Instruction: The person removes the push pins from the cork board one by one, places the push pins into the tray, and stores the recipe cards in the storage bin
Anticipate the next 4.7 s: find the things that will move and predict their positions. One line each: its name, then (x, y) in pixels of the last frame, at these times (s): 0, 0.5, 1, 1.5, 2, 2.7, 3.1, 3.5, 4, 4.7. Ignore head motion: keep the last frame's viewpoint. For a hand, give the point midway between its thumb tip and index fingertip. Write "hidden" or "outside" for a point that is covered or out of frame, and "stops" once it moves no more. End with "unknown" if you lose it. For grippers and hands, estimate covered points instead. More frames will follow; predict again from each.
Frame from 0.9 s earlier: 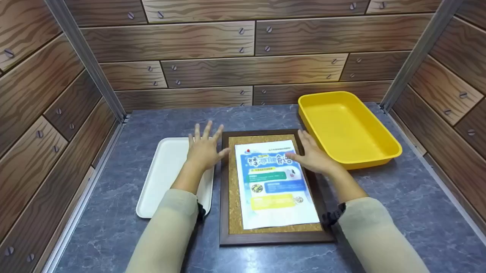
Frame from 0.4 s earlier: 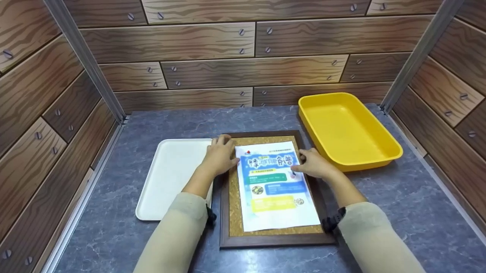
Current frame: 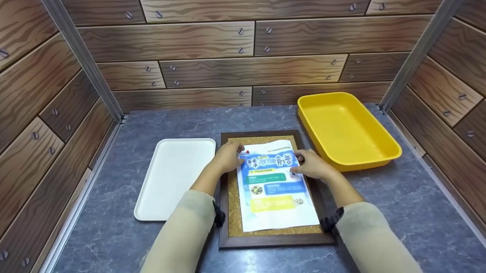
red push pin: (247, 152) (247, 152) (246, 150) (246, 151) (247, 151) (246, 151) (246, 151) (246, 151) (243, 150) (237, 149)

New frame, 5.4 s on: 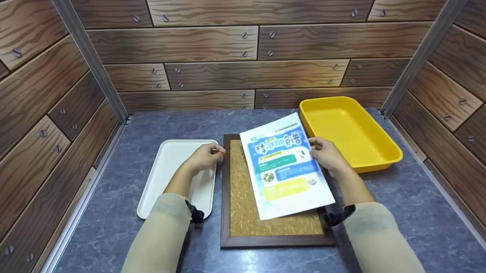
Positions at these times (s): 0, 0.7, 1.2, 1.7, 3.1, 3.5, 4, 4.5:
colorful printed recipe card: (285, 166) (314, 154) (331, 153) (336, 153) (350, 133) (345, 142) (347, 144) hidden
red push pin: (222, 153) (204, 163) (198, 169) (196, 170) (196, 170) (196, 170) (195, 170) hidden
left hand: (231, 158) (214, 168) (207, 172) stops
right hand: (314, 149) (341, 138) (358, 141) (364, 145) (381, 131) (373, 136) (373, 136) unknown

